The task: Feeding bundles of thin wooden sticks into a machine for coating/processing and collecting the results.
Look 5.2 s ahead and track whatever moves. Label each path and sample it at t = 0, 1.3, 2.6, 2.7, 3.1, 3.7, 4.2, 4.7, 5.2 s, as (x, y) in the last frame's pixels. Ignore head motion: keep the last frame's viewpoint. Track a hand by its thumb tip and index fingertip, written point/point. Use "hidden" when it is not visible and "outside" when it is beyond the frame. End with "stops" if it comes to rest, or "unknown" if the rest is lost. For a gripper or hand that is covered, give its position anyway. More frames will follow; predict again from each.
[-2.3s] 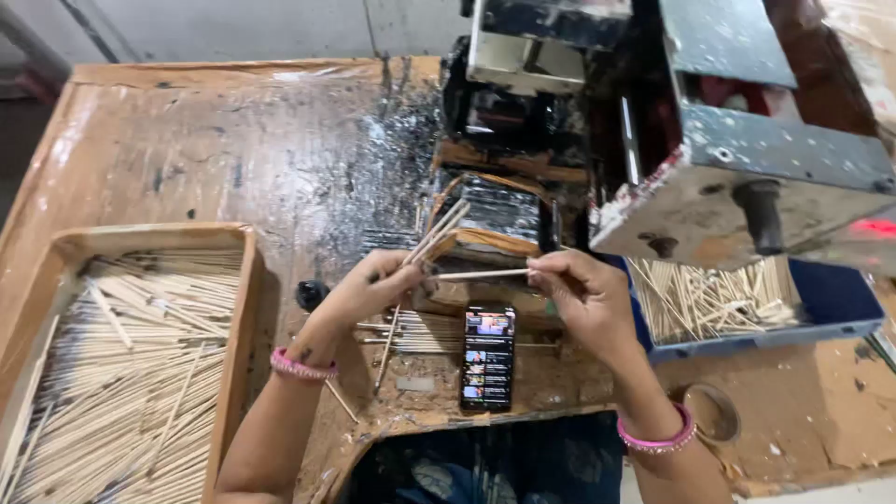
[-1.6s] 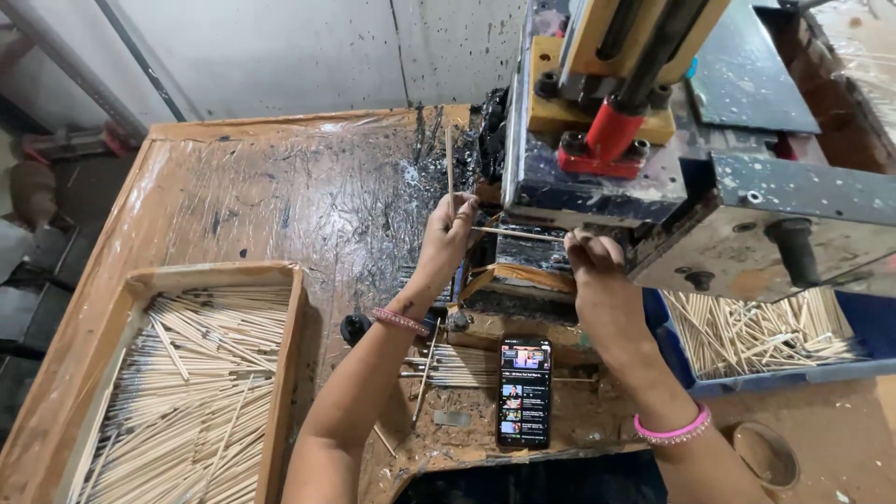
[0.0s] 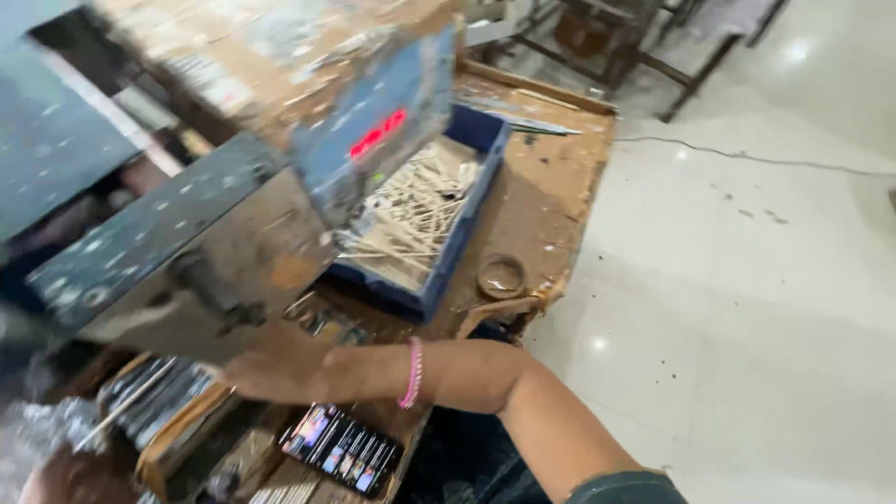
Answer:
thin wooden stick: (126, 403) (300, 368) (353, 324) hidden hidden hidden hidden hidden hidden
left hand: (96, 426)/(92, 450) (216, 399)/(228, 411) outside outside outside outside outside outside outside
right hand: (237, 362)/(212, 350) (328, 360)/(319, 355) (399, 326)/(382, 319) unknown

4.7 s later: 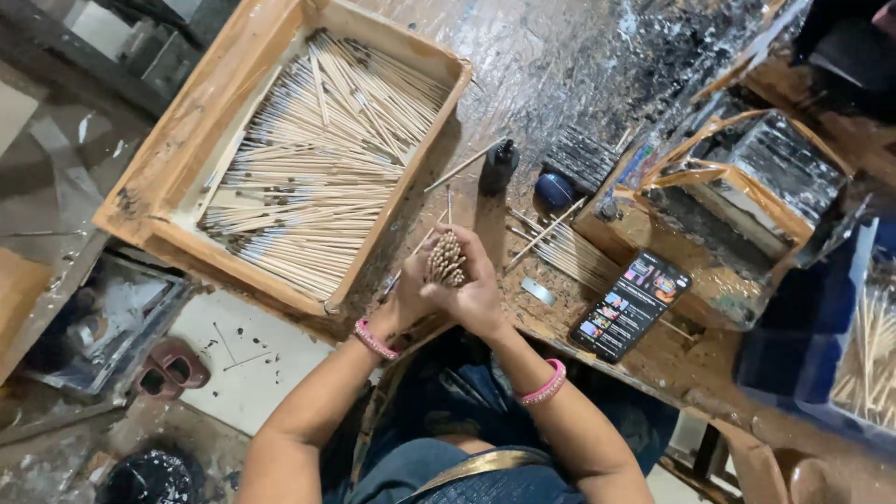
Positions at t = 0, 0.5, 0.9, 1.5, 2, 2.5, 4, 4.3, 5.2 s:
brown tape roll: outside outside outside outside outside outside (812, 384) (854, 284) (862, 215)
thick bundle of wooden sticks: (447, 260) (462, 236) (635, 358) (451, 243) (455, 229) (518, 266) (434, 251) stops
left hand: (459, 284)/(460, 262) (468, 286)/(466, 282) (563, 354)/(585, 340) (484, 249)/(482, 239) (428, 260)/(427, 247) (481, 293)/(472, 259) (714, 254)/(724, 270) (706, 123)/(726, 154) (736, 51)/(798, 71)
right hand: (429, 281)/(441, 231) (829, 382)/(835, 352) (666, 353)/(669, 323) outside (835, 499)/outside outside (770, 372)/(827, 371) (895, 292)/outside outside

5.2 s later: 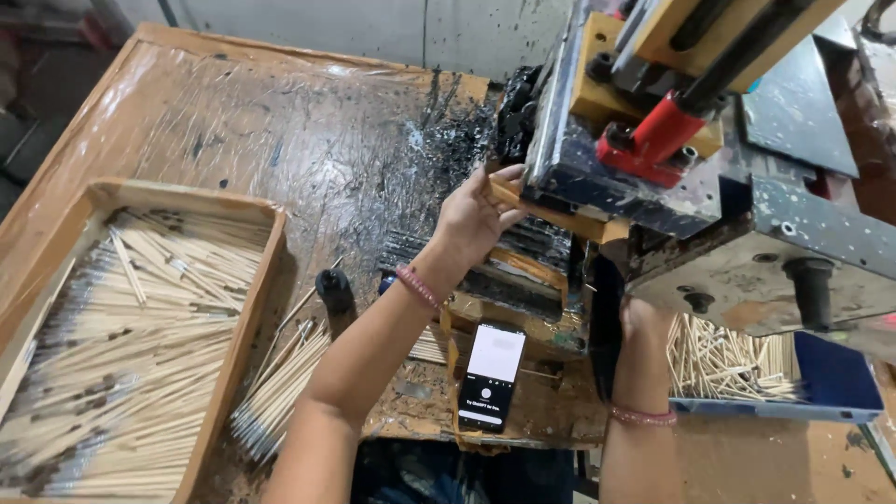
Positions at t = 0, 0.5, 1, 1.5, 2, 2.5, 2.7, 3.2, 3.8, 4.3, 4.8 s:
brown tape roll: (616, 241) (663, 337) (718, 448) stops
thick bundle of wooden sticks: (284, 389) (284, 389) (299, 402) (306, 410) (343, 457) (374, 503) (349, 489) (307, 403) (367, 445) (362, 423) (298, 387)
thin wooden stick: hidden hidden hidden hidden (455, 406) (457, 420) (431, 361) (393, 405) (411, 420) stops
left hand: (476, 166)/(520, 169) (324, 401)/(295, 332) (326, 428)/(286, 389) (317, 430)/(300, 421) (368, 457)/(378, 440) outside/(414, 503) outside/(393, 481) (331, 422)/(333, 407) (385, 463)/(392, 421) (383, 460)/(389, 437) (302, 394)/(293, 376)

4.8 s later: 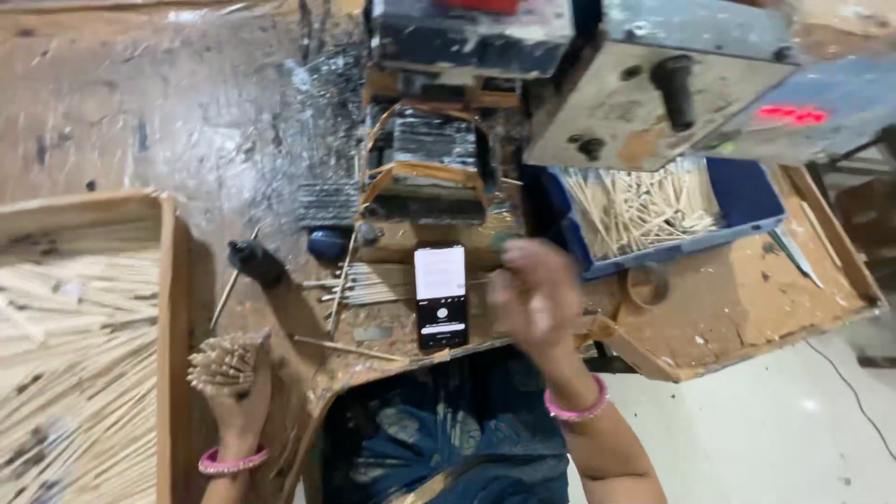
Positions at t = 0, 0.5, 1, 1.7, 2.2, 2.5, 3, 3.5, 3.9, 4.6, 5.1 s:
thick bundle of wooden sticks: (227, 367) (268, 329) (282, 233) (284, 62) (241, 159) (215, 270) (324, 303) (268, 149) (258, 81) (282, 65) (283, 59)
thin wooden stick: hidden hidden (413, 261) (405, 129) (481, 184) hidden hidden hidden hidden hidden hidden
thin wooden stick: hidden hidden hidden hidden hidden hidden hidden (412, 212) (400, 146) (416, 143) (420, 145)
left hand: (241, 373)/(224, 359) (320, 328)/(340, 309) (326, 278)/(327, 248) (338, 117)/(344, 116) (303, 192)/(304, 180) (304, 282)/(304, 273) (356, 323)/(364, 313) (333, 217)/(335, 202) (328, 130)/(330, 121) (344, 121)/(346, 114) (339, 118)/(345, 111)
right hand: (499, 281)/(517, 255) (650, 192)/(701, 157) (464, 254)/(459, 243) (469, 164)/(464, 130) (523, 204)/(520, 186) (509, 303)/(516, 281) (482, 306)/(485, 283) (479, 216)/(465, 201) (472, 168)/(452, 139) (490, 186)/(488, 157) (608, 240)/(613, 243)

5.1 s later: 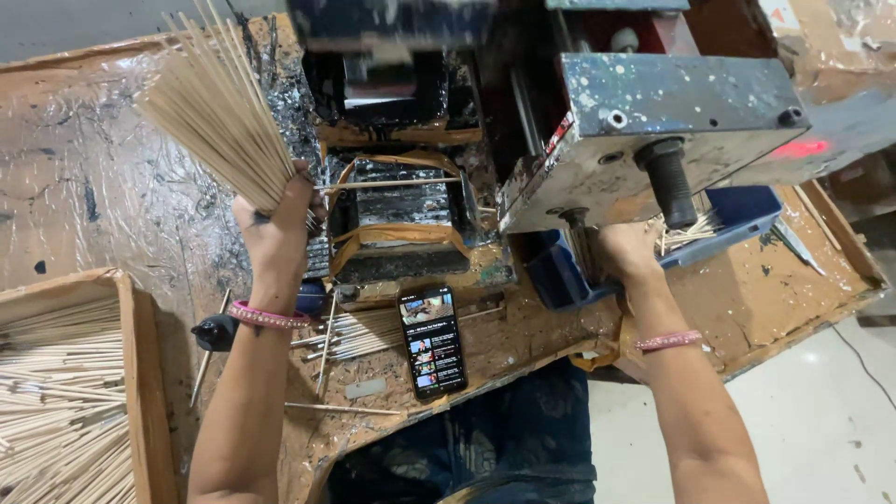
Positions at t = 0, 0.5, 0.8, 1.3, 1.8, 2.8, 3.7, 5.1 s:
thick bundle of wooden sticks: (227, 126) (230, 129) (224, 145) (267, 322) (213, 186) (158, 242) (216, 137) (326, 309)
thin wooden stick: (392, 183) (334, 202) (368, 195) (481, 327) (489, 364) stops
thin wooden stick: hidden hidden hidden hidden (365, 232) (490, 245) hidden hidden
left hand: (299, 177)/(305, 167) (294, 190)/(300, 182) (293, 197)/(297, 190) (305, 337)/(337, 322) (291, 242)/(295, 228) (225, 257)/(233, 244) (289, 179)/(296, 168) (338, 360)/(343, 332)
right hand: (601, 243)/(608, 244) (442, 233)/(435, 206) (456, 202)/(440, 186) (549, 336)/(544, 318) (445, 239)/(420, 221) (539, 271)/(537, 250) (435, 206)/(416, 177) (466, 306)/(459, 297)

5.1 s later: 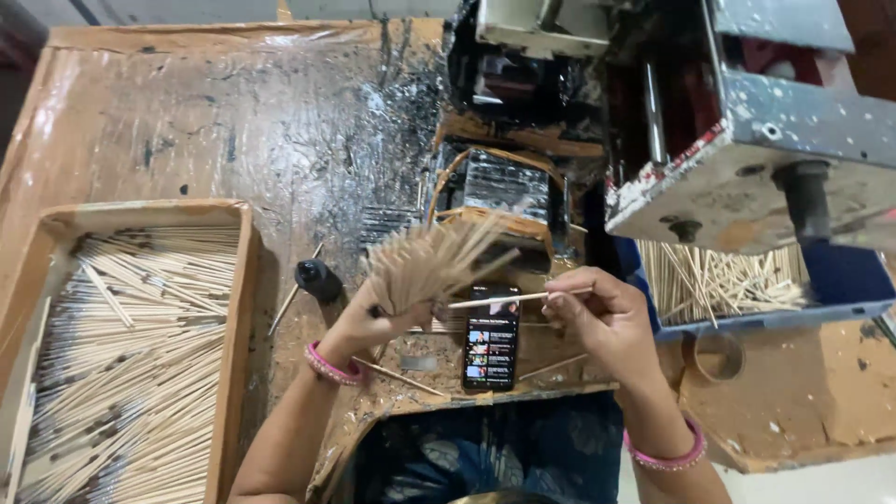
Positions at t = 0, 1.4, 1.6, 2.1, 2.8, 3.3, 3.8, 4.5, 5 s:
thick bundle of wooden sticks: (427, 266) (328, 267) (467, 318) (353, 112) (378, 133) (349, 320) (357, 157) (377, 110) (304, 357)
thin wooden stick: hidden hidden hidden (472, 168) (498, 173) hidden hidden hidden hidden
thin wooden stick: hidden hidden hidden hidden hidden hidden (476, 212) (467, 163) hidden
left hand: (426, 314)/(436, 290) (381, 290)/(387, 283) (444, 341)/(456, 326) (409, 153)/(413, 151) (421, 178)/(424, 180) (386, 336)/(396, 333) (408, 207)/(410, 195) (424, 162)/(427, 158) (342, 378)/(338, 377)
right hand: (556, 295)/(551, 285) (665, 299)/(677, 283) (588, 324)/(591, 299) (549, 197)/(529, 169) (566, 199)/(560, 169) (633, 312)/(651, 287) (536, 236)/(528, 219) (568, 204)/(569, 173) (670, 299)/(679, 284)

